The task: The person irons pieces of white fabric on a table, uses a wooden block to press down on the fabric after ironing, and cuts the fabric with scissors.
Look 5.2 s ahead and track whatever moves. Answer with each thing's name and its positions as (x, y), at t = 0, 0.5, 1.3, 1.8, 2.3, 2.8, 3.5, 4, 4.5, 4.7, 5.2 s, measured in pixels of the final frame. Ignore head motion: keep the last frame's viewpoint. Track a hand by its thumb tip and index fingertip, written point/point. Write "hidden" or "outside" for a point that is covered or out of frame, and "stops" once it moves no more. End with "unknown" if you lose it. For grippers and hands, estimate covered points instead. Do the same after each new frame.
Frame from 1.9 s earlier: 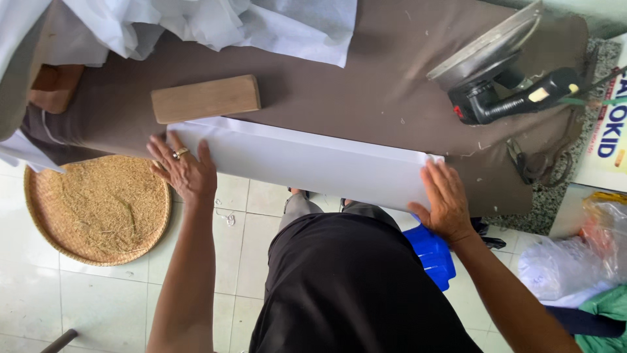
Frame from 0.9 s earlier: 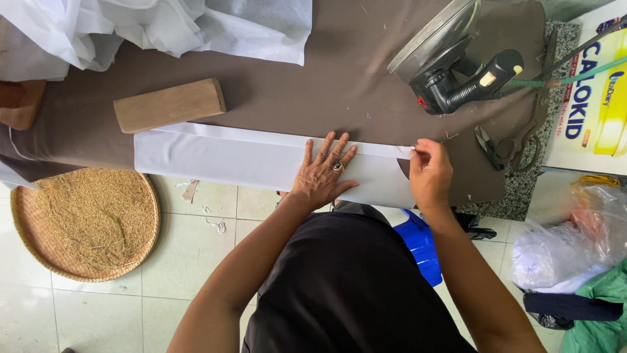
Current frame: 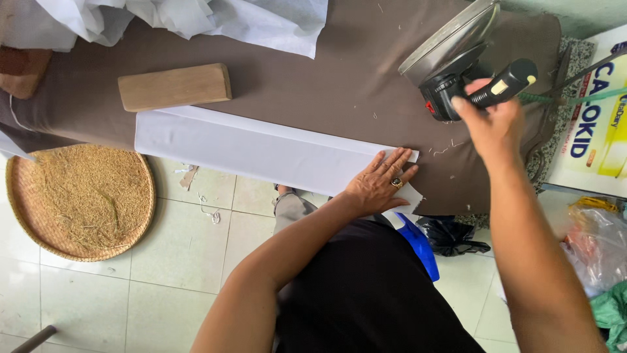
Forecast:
steam iron with black handle: (458, 67) (332, 142) (419, 138) (474, 60) (479, 64) (470, 67) stops
wooden block: (174, 87) (174, 87) (318, 139) (371, 146) (384, 129) (327, 60) stops
white fabric panel with folded edge: (274, 155) (276, 153) (276, 153) (276, 153) (276, 153) (290, 155) (308, 173) (364, 177) (300, 164) (287, 215) (295, 173)
left hand: (408, 203)/(416, 166) (270, 169)/(272, 165) (335, 163)/(354, 143) (390, 166)/(405, 141) (398, 151)/(420, 132) (279, 134)/(271, 124) (314, 200)/(305, 190) (344, 164)/(314, 162) (185, 185)/(168, 179) (122, 215)/(108, 222) (170, 116)/(162, 113)
right hand: (457, 100)/(467, 90) (321, 147)/(353, 141) (415, 132)/(438, 130) (480, 72)/(492, 70) (481, 86)/(484, 91) (343, 162)/(339, 162) (316, 165)/(318, 170) (410, 161)/(400, 146) (427, 177)/(421, 165) (450, 252)/(449, 255) (409, 160)/(414, 168)

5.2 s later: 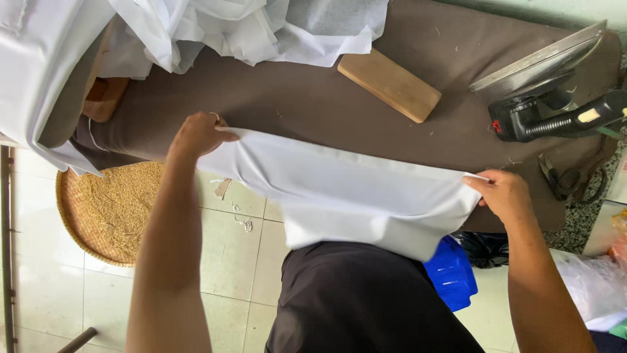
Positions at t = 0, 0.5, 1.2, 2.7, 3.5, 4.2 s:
steam iron with black handle: (544, 90) (544, 90) (544, 90) (444, 190) (344, 171) (451, 196)
white fabric panel with folded edge: (353, 191) (341, 177) (323, 170) (314, 186) stops
left hand: (235, 138)/(226, 135) (212, 162)/(202, 164) (383, 192)/(388, 160) (369, 177)/(340, 145) (319, 177)/(296, 158) (337, 177)/(307, 156)
right hand: (466, 178)/(470, 186) (469, 184)/(475, 195) (385, 189)/(403, 163) (439, 193)/(463, 197) (318, 163)/(354, 161) (455, 194)/(475, 200)

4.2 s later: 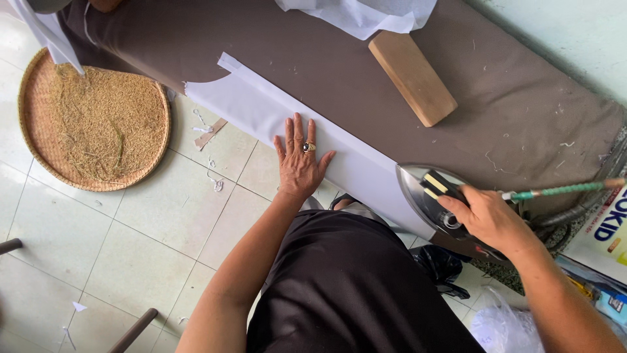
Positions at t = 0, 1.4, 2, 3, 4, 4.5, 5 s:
steam iron with black handle: (439, 200) (257, 91) (251, 96) (255, 97) (392, 152) (429, 165) (427, 151)
wooden block: (412, 77) (412, 77) (412, 77) (412, 77) (417, 76) (381, 80) (255, 75)
left hand: (334, 152)/(311, 121) (256, 109)/(239, 84) (254, 107)/(229, 71) (239, 94)/(223, 54) (397, 100)/(431, 72) (384, 107)/(410, 72) (264, 102)/(281, 74)
right hand: (443, 199)/(459, 211) (247, 63)/(290, 80) (237, 69)/(283, 84) (256, 67)/(295, 93) (381, 148)/(406, 170) (411, 164)/(425, 186) (413, 167)/(430, 195)

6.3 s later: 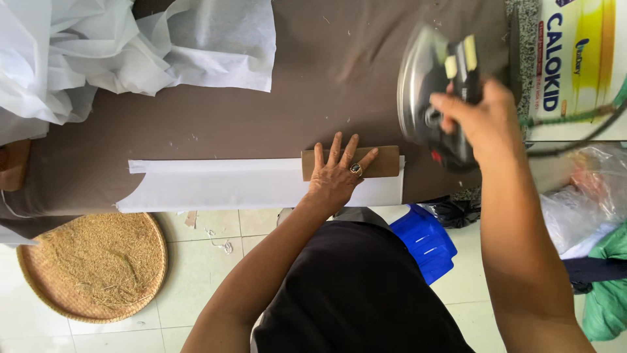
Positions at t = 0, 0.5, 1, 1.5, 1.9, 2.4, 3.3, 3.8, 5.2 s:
steam iron with black handle: (439, 96) (423, 48) (416, 53) stops
wooden block: (351, 163) (387, 163) (340, 160) (261, 89) stops
white fabric panel with folded edge: (265, 183) (265, 183) (265, 183) (270, 181) (319, 170) (222, 71) (236, 139) (229, 146) (229, 142)
large dark tailor's scissors: hidden hidden (486, 130) (486, 130) (486, 130) (486, 130) (486, 130) (498, 123) (340, 207)
left hand: (360, 178)/(376, 150) (385, 178)/(412, 153) (348, 176)/(368, 152) (360, 184)/(368, 152) (359, 77)/(334, 82) outside (124, 240)/(120, 240) (269, 175)/(278, 165) (335, 175)/(339, 149)
right hand: (434, 98)/(448, 91) (422, 73)/(440, 61) (394, 157)/(397, 151) (387, 182)/(395, 172) (366, 215)/(368, 203) (375, 140)/(356, 104) (360, 148)/(363, 145) (491, 133)/(512, 114) (332, 241)/(335, 240)

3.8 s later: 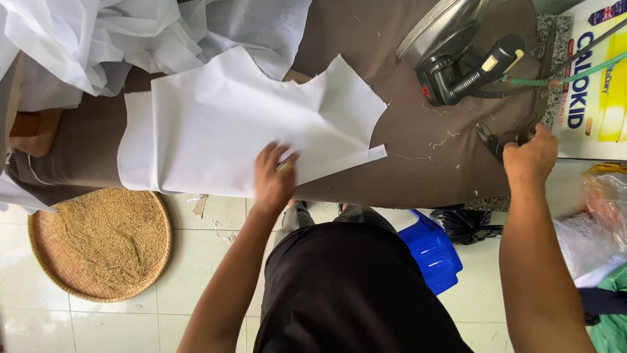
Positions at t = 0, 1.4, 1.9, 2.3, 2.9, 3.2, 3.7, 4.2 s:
large dark tailor's scissors: (524, 132) (355, 200) (356, 203) (361, 207) (510, 179) (509, 148) (504, 151) hidden
small white fabric scrap: (378, 152) (378, 152) (378, 152) (392, 153) hidden hidden hidden hidden
left hand: (287, 163)/(298, 153) (351, 170)/(358, 144) (351, 169)/(358, 145) (352, 169)/(359, 145) (331, 181)/(334, 165) (284, 221)/(279, 200) (229, 199)/(245, 194) (177, 211)/(181, 212)
right hand: (515, 145)/(538, 127) (343, 236)/(345, 235) (345, 240)/(344, 240) (345, 243)/(345, 240) (486, 176)/(498, 193) (485, 160)/(514, 153) (421, 157)/(424, 147) (347, 143)/(353, 140)

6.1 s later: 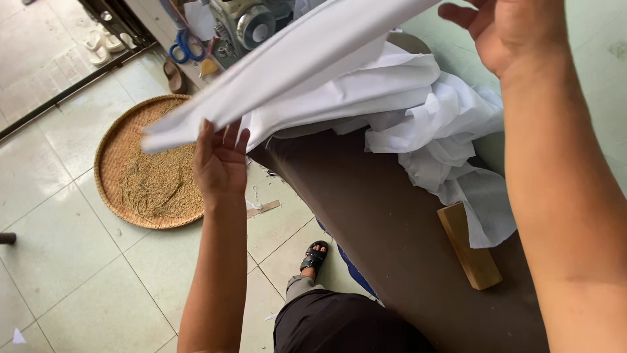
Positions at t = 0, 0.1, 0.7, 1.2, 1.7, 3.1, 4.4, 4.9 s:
white fabric panel with folded edge: (299, 64) (301, 67) (343, 86) stops
crumpled bundle of thin white fabric: (446, 132) (446, 132) (532, 153) (541, 198) (487, 166) (485, 177) stops
white fabric piece with yellow mark: hidden hidden (419, 129) (447, 126) (400, 187) (492, 345) outside outside
thin white fabric offcuts: hidden hidden hidden hidden (420, 123) (424, 161) (453, 193) (453, 193)
left hand: (211, 126)/(215, 129) (229, 113)/(236, 116) (353, 171)/(349, 174) (418, 130)/(411, 117) (400, 231)/(391, 233) (404, 163)/(409, 140) outside (535, 325)/(543, 304)

